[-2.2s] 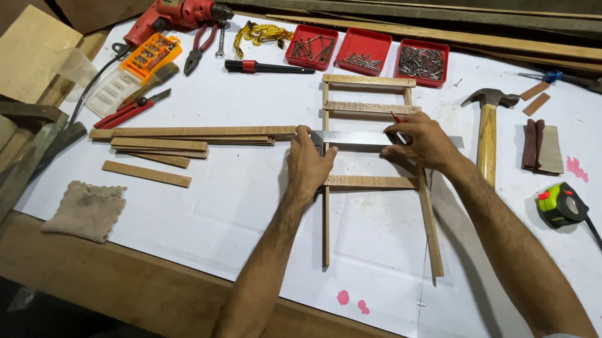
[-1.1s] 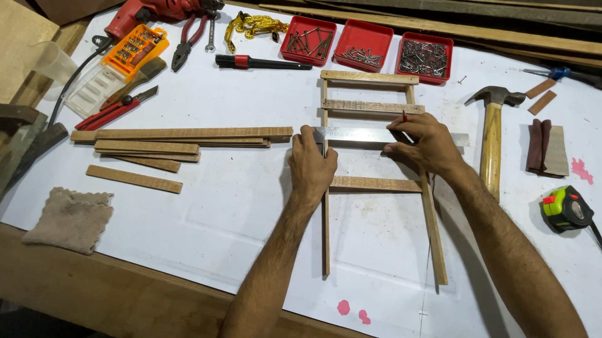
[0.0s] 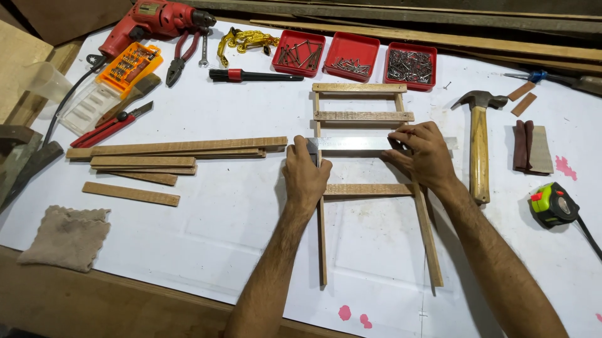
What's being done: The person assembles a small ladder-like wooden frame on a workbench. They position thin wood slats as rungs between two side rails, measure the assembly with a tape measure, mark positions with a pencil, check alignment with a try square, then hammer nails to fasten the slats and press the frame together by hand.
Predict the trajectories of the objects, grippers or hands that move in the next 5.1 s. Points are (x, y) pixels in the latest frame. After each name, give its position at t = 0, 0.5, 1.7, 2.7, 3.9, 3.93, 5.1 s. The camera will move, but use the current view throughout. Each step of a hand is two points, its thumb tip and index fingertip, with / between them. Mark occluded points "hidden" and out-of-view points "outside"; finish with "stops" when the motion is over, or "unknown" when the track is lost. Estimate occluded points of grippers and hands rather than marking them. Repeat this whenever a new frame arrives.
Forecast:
steel try square: (355, 144) (356, 139) (357, 137) (363, 140) (360, 139) (360, 140) (335, 140)
red pencil: (403, 130) hidden (440, 111) (435, 145) (435, 148) (438, 144) (336, 128)
left hand: (326, 161)/(306, 144) (325, 161)/(304, 137) (324, 161)/(303, 136) (321, 162)/(303, 139) (319, 163)/(301, 138) (319, 162)/(301, 138) (321, 162)/(318, 140)
right hand: (385, 155)/(391, 136) (387, 152)/(396, 131) (426, 128)/(420, 118) (405, 163)/(419, 163) (409, 162)/(417, 161) (410, 159)/(417, 156) (336, 122)/(335, 123)

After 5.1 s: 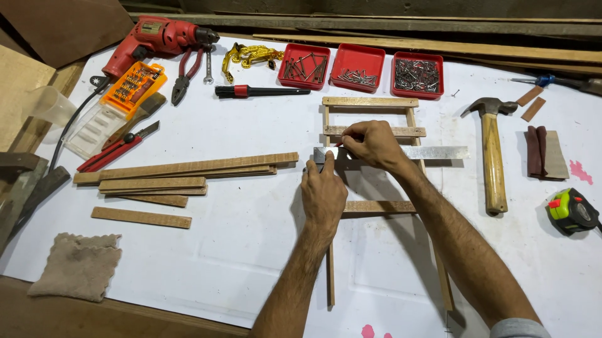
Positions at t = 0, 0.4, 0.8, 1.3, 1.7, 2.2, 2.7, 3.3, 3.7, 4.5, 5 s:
steel try square: (344, 153) (343, 154) (360, 152) (368, 153) (368, 154) (370, 153) (370, 152) (370, 152) (369, 150) (372, 162) (388, 170)
red pencil: (344, 142) (343, 141) (376, 132) (410, 146) (415, 143) (442, 135) (439, 137) (442, 136) (450, 134) (439, 139) (467, 157)
left hand: (331, 176)/(327, 154) (331, 176)/(326, 154) (332, 175)/(327, 155) (330, 181)/(327, 155) (367, 182)/(367, 152) (406, 182)/(404, 158) (408, 185)/(411, 156) (408, 189)/(412, 155) (402, 197)/(413, 155) (346, 170)/(325, 143) (343, 177)/(313, 142)
right hand: (345, 136)/(343, 136) (342, 138)/(341, 139) (374, 132)/(370, 131) (414, 149)/(408, 144) (419, 140)/(411, 139) (425, 136)/(424, 135) (427, 132)/(429, 137) (432, 131)/(434, 135) (440, 129)/(442, 133) (419, 153)/(425, 153) (453, 156)/(456, 164)

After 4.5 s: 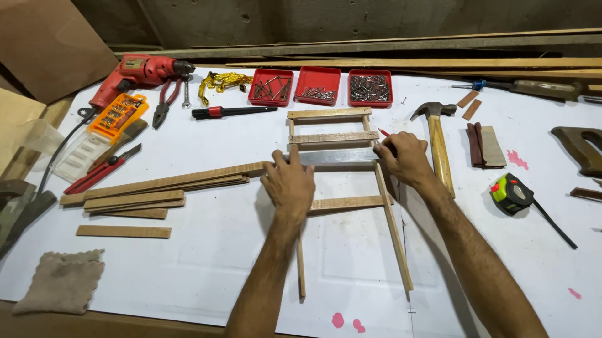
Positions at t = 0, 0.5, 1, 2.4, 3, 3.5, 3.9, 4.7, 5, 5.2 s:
steel try square: (329, 157) (338, 152) (403, 149) (536, 197) (513, 186) (513, 178) (524, 224) stops
red pencil: (386, 134) (405, 140) (471, 156) (568, 195) (511, 193) (505, 199) (499, 204) stops
short wooden rung slat: (345, 203) (345, 203) (345, 203) (345, 203) (345, 203) (345, 203) (345, 203) (338, 211) (334, 183) (334, 170)
long wooden slat: (177, 181) (186, 174) (192, 170) stops
left hand: (313, 170)/(292, 148) (308, 174)/(281, 146) (375, 158)/(364, 137) (473, 199)/(483, 189) (470, 195)/(468, 184) (467, 195)/(465, 180) (366, 179)/(362, 163) (308, 217)/(305, 204) (302, 193)/(300, 177) (312, 182)/(303, 158)
right hand: (376, 150)/(382, 150) (400, 148)/(406, 156) (446, 190)/(468, 184) (529, 203)/(552, 203) (508, 208)/(507, 201) (481, 197)/(487, 188) (392, 190)/(396, 169) (379, 186)/(386, 166) (371, 176)/(366, 171) (376, 170)/(376, 163)

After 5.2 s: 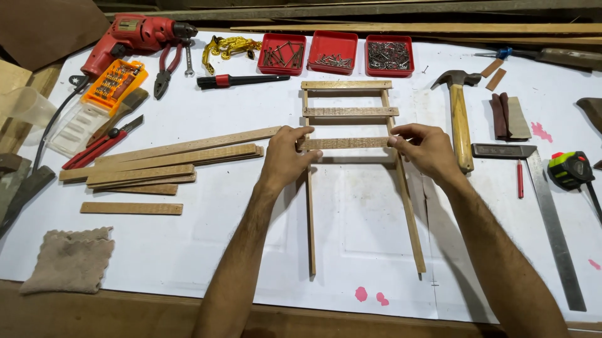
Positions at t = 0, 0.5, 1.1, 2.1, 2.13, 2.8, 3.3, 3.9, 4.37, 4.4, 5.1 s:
short wooden rung slat: (348, 143) (348, 132) (347, 130) (348, 130) (348, 130) (347, 130) (347, 131) stops
left hand: (322, 156)/(312, 130) (303, 136)/(297, 125) (304, 136)/(299, 126) (304, 137)/(299, 128) (304, 137)/(299, 128) (304, 136)/(298, 128) (305, 137)/(300, 129) (308, 142)/(301, 132) stops
right hand: (391, 143)/(391, 136) (396, 132)/(395, 129) stops

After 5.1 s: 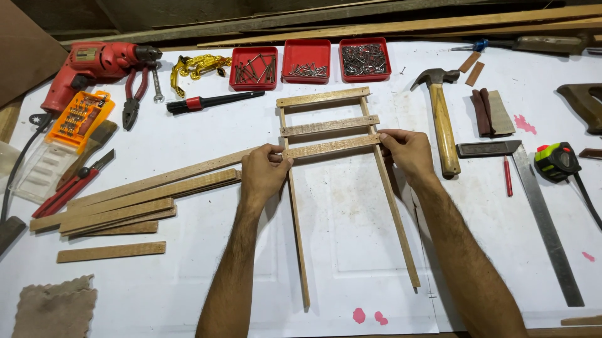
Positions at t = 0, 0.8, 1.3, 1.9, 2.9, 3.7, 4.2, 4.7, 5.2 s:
small metal nail: hidden hidden hidden hidden hidden hidden (397, 66) (392, 118) (372, 126)
left hand: (289, 160)/(281, 152) (286, 158)/(281, 152) (286, 158)/(280, 149) (268, 163)/(265, 153) (349, 64)/(350, 58) (355, 59)/(350, 42) (394, 69)/(392, 64) (392, 120)/(390, 118) (370, 127)/(367, 126)
right hand: (382, 138)/(379, 136) (383, 139)/(378, 137) (383, 139)/(380, 136) (344, 141)/(343, 133) (363, 65)/(357, 58) (366, 46)/(368, 42) (397, 65)/(399, 68) (412, 124)/(418, 116) (430, 124)/(460, 100)

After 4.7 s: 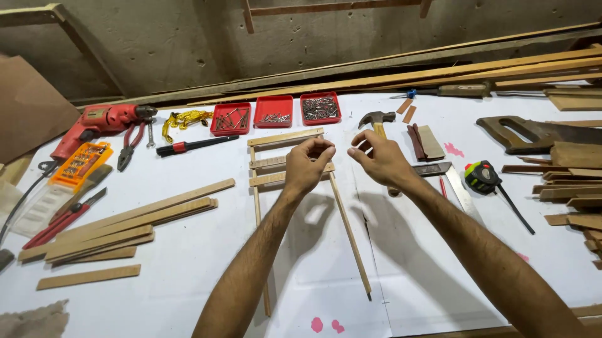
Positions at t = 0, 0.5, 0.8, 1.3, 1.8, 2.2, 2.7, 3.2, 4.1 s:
claw hammer with wooden handle: (381, 136) (384, 154) (383, 155) (351, 168) stops
small metal nail: (333, 147) (323, 159) (322, 158) (320, 155) (322, 151) (323, 151) (325, 154) stops
left hand: (333, 149)/(333, 148) (322, 159)/(320, 159) (322, 159)/(321, 158) (319, 157)/(318, 156) (320, 154)/(320, 151) (320, 155)/(321, 153) (322, 155)/(323, 155) stops
right hand: (350, 151)/(355, 146) (376, 156)/(398, 136) (375, 151)/(388, 151) (337, 166)/(343, 160) (332, 161)/(339, 156) stops

